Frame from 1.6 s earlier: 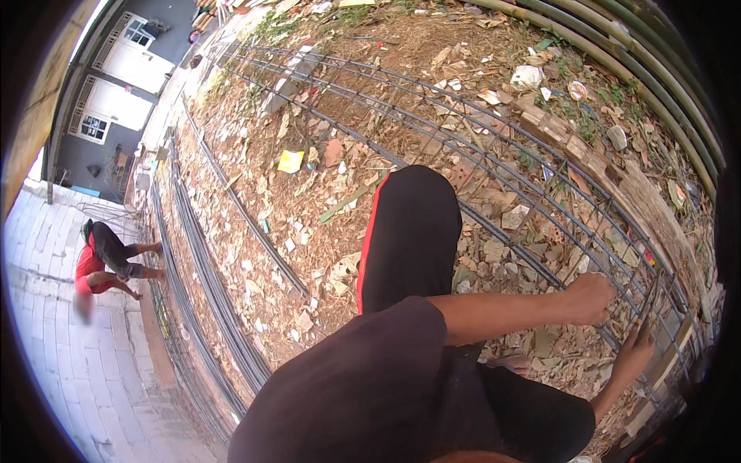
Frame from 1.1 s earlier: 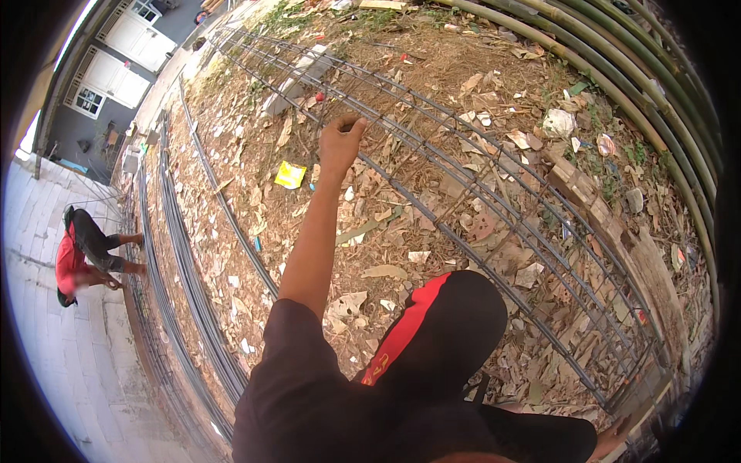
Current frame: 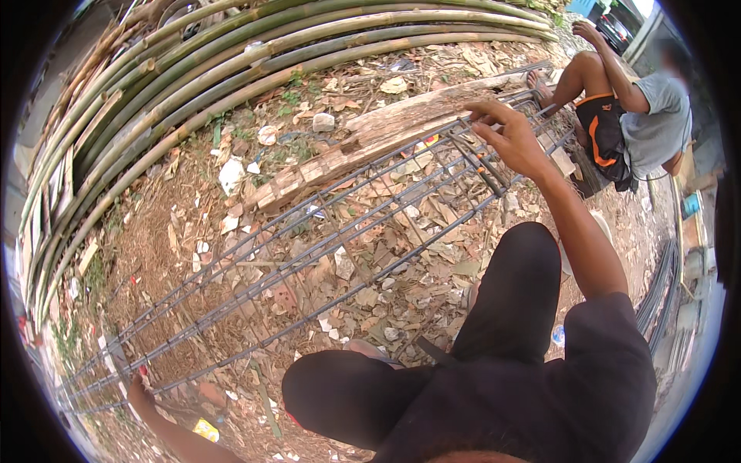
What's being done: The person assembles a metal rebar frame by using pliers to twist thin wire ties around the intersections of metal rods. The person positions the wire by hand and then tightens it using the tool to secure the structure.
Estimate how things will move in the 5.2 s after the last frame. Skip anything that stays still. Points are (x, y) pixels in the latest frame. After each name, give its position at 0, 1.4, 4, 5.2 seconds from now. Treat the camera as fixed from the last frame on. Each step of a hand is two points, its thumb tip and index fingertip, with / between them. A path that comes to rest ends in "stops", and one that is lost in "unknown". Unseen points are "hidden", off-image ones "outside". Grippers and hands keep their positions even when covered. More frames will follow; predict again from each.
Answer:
looped bundle of thin wire: (130, 361) (275, 288) (179, 323) hidden
left hand: (130, 373)/(136, 375) (306, 348)/(303, 347) (195, 342)/(192, 343) outside
right hand: (476, 127)/(469, 109) (271, 237)/(252, 206) unknown

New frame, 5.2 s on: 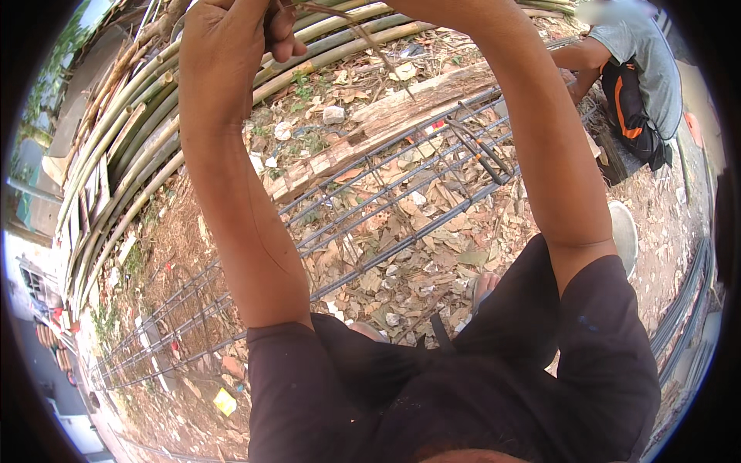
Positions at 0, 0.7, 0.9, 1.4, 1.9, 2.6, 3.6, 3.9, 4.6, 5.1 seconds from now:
thin wire tie strand: (336, 14) (210, 81) (204, 97) (294, 93) (389, 104) (403, 111) (430, 102) (440, 115) (248, 80) (201, 171)
left hand: outside (120, 55)/(125, 61) (115, 72)/(114, 77) (198, 102)/(178, 108) (364, 121)/(359, 133) (394, 118)/(408, 135) (422, 121)/(443, 142) (452, 133)/(469, 156) (74, 78)/(80, 54) (65, 168)/(67, 157)
right hand: outside (280, 133)/(301, 127) (305, 155)/(328, 159) (422, 93)/(417, 87) (431, 96)/(426, 95) (425, 106)/(421, 97) (440, 10)/(412, 22) (472, 22)/(375, 63) (377, 108)/(376, 82) (349, 179)/(364, 175)

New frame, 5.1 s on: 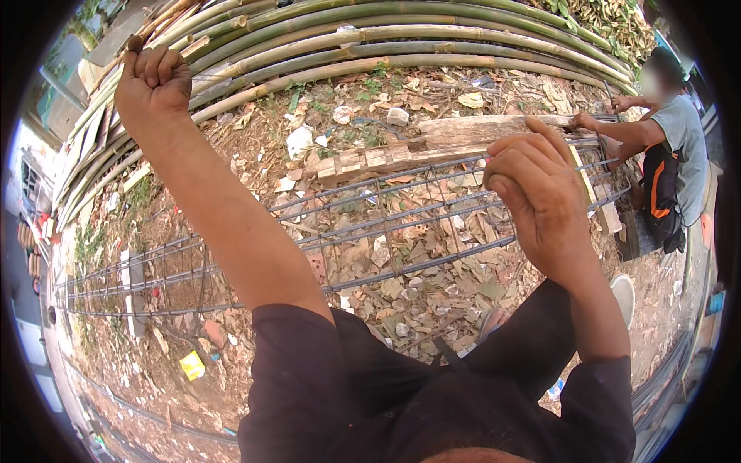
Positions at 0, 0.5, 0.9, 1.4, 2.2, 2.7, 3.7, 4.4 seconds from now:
thin wire tie strand: (324, 110) (375, 53) (510, 5) (442, 46) (421, 90) (433, 33) (422, 70) (459, 42)
left hand: (126, 49)/(135, 36) outside/(264, 4) outside/(434, 4) outside outside outside outside/(347, 2) outside/(340, 15)
right hand: (484, 182)/(489, 183) (526, 161)/(528, 131) (592, 68)/(580, 63) (503, 149)/(504, 141) (472, 173)/(464, 191) (467, 129)/(451, 149) (494, 156)/(497, 141) (537, 96)/(543, 96)

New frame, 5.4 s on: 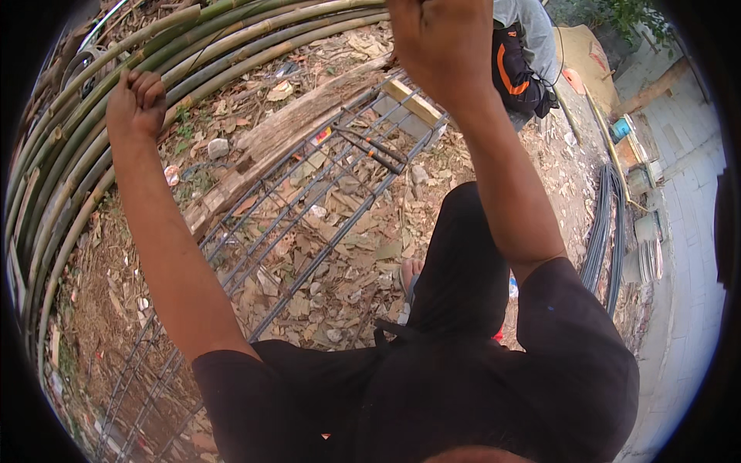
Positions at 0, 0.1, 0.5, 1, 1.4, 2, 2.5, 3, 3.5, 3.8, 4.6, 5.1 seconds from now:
metal pliers with dark handles: (370, 148) (370, 148) (370, 148) (370, 148) (370, 148) (370, 148) (370, 148) (348, 142) (386, 115) (408, 114) (418, 120) (418, 120)
thin wire tie strand: (214, 46) (217, 58) (287, 131) (363, 188) (365, 204) hidden hidden (315, 123) (301, 123) (321, 101) (338, 128) (342, 122)
left hand: (121, 71)/(129, 80) (122, 57)/(128, 68) (208, 68)/(233, 84) (355, 163)/(349, 177) (363, 190)/(358, 199) (340, 129)/(358, 156) (300, 97)/(341, 120) (263, 100)/(299, 121) (261, 89)/(293, 113) (320, 79)/(314, 104) (335, 112)/(323, 120) (341, 99)/(325, 111)
right hand: (350, 27)/(346, 26) (377, 37)/(380, 40) (430, 210)/(424, 212) (383, 207)/(383, 202) (379, 215)/(383, 219) (384, 206)/(372, 212) (375, 185)/(377, 195) (357, 157)/(365, 138) (397, 134)/(399, 121) (410, 128)/(419, 113) (400, 167)/(398, 175) (406, 164)/(407, 173)

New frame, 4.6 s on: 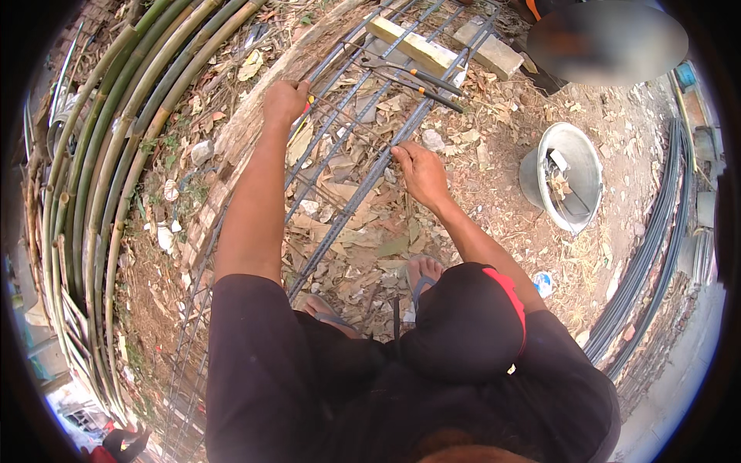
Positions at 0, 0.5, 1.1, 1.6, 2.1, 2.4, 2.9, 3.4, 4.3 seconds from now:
thin wire tie strand: (318, 98) (320, 91) (296, 123) (274, 157) (273, 143) (276, 136) (266, 129) (271, 135) (276, 135)
left hand: (307, 82)/(299, 93) (307, 65)/(297, 81) outside (247, 146)/(254, 154) (273, 139)/(279, 143) (272, 136)/(275, 134) stops
right hand: (394, 149)/(396, 156) (400, 145)/(408, 150) (197, 20)/(211, 6) (288, 152)/(291, 152) (275, 146)/(284, 141) (281, 140)/(286, 138) (273, 126)/(273, 125) (277, 131)/(278, 124) (293, 147)/(288, 138)

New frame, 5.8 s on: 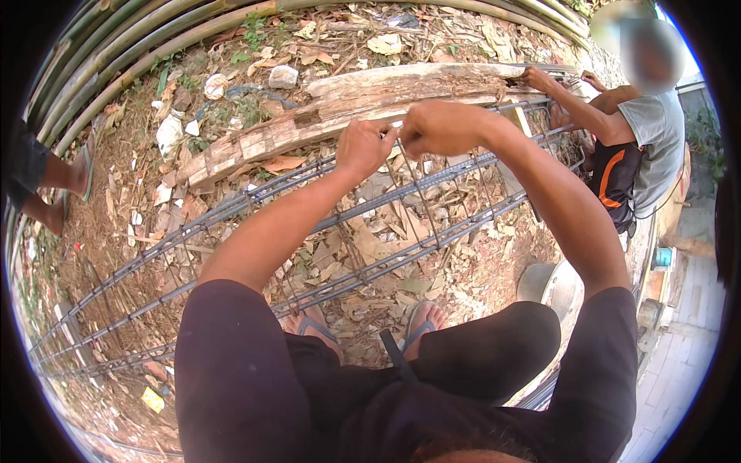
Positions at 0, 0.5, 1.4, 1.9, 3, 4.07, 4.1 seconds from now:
metal pliers with dark handles: (525, 176) (525, 176) (524, 193) (452, 97) (439, 119) stops
thin wire tie strand: (395, 133) (397, 122) (387, 121) (377, 105) (399, 130) (403, 137) (404, 137)
left hand: (401, 132)/(390, 130) (400, 122)/(387, 130) (384, 141)/(383, 137) (386, 145)/(385, 137) (394, 146)/(386, 145) (393, 150)/(393, 146) (393, 150)/(392, 146)
right hand: (423, 140)/(426, 138) (527, 77)/(524, 69) (526, 210)/(523, 193) (478, 98)/(466, 93) (453, 135)/(462, 112) (457, 115)/(466, 104) (457, 114)/(465, 104)

